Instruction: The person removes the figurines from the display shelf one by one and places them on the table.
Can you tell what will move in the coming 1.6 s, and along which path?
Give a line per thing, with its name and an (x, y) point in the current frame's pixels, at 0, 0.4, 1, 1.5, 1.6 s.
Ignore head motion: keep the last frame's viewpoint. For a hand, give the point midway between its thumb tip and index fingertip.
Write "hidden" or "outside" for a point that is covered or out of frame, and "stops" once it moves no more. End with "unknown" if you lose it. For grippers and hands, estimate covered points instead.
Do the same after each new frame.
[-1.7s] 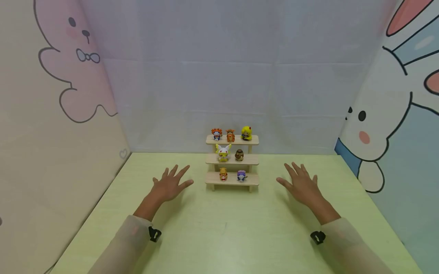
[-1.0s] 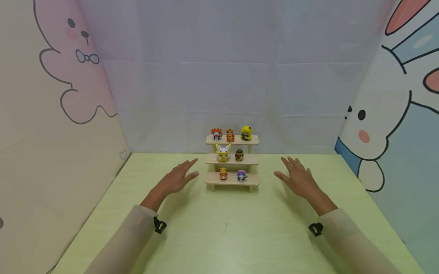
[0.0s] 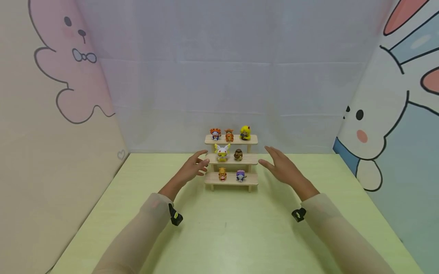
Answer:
right hand: (262, 153) (257, 146) (252, 136) (247, 129) (246, 128)

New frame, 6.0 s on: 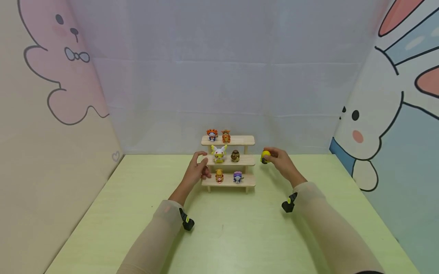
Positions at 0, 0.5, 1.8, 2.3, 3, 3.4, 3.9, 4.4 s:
round yellow figurine with dark front: (265, 157) (265, 162) (266, 166) stops
right hand: (263, 152) (263, 158) (264, 162) (263, 159) (262, 148) (259, 142) (254, 135) (243, 131)

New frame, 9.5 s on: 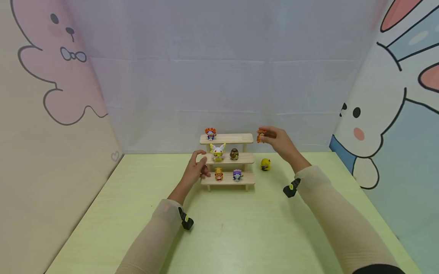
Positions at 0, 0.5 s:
small orange tiger figurine: (261, 136) (267, 144)
right hand: (258, 133) (266, 140)

